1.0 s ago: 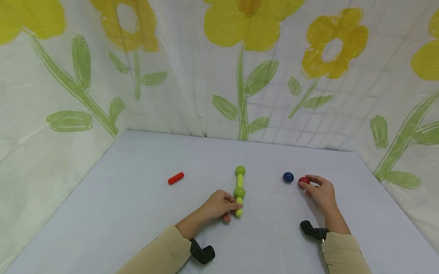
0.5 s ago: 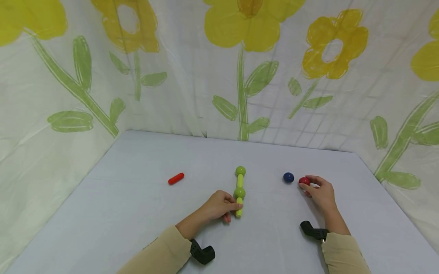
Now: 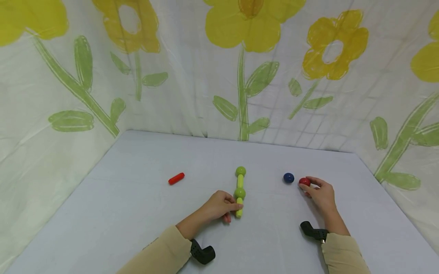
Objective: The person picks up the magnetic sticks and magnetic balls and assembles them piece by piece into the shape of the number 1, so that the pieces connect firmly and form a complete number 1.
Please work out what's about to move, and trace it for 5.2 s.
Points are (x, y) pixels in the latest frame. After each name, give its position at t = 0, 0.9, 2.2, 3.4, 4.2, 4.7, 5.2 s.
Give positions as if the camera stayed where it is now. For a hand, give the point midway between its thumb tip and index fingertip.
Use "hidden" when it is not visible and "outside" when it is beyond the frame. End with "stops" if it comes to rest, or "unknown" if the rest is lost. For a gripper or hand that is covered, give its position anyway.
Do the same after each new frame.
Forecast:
red magnetic ball: (305, 183) (304, 184) (268, 205) (242, 218) (241, 217) stops
right hand: (301, 182) (301, 183) (263, 205) (238, 219) stops

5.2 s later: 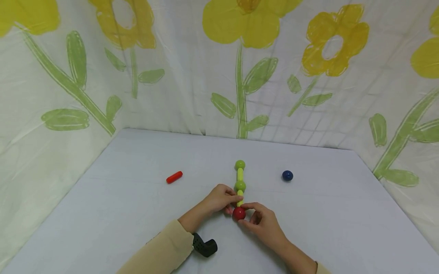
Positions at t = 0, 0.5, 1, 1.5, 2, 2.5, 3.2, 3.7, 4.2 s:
red magnetic stick: (174, 177) (174, 177) (174, 177) (174, 177) (175, 176) (176, 176) (175, 178) (173, 170) (185, 163)
left hand: (238, 200) (234, 197) (208, 176) (181, 165) (173, 174) (172, 178) (172, 180) (170, 173) (182, 165)
right hand: (237, 215) (237, 214) (238, 214) (238, 215) (238, 215) (238, 215) (238, 215) (239, 213) (238, 206)

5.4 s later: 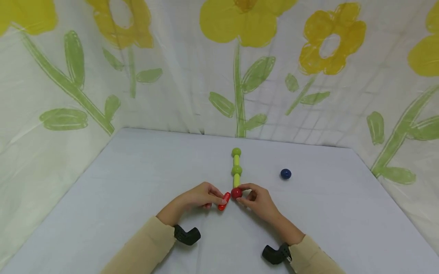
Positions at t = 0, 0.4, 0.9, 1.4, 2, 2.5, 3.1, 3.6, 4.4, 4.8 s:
red magnetic stick: (224, 201) (226, 204) (227, 205) (228, 204) (231, 207) (234, 208) stops
left hand: (223, 203) (224, 206) (225, 206) (225, 206) (229, 209) (231, 208) stops
right hand: (235, 195) (235, 194) (236, 194) (235, 194) (236, 195) (236, 194) (236, 194) (235, 194) (236, 193) (244, 187)

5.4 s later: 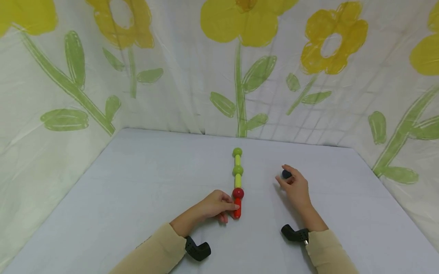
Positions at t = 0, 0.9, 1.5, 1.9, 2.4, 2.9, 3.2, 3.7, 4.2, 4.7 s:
blue magnetic ball: (287, 174) (287, 174) (285, 177) (281, 182) (274, 190) (265, 199) (257, 205) (246, 216) (237, 224) (236, 221)
right hand: (277, 173) (284, 173) (282, 177) (279, 182) (272, 192) (262, 200) (254, 207) (242, 219) (233, 226) (234, 223)

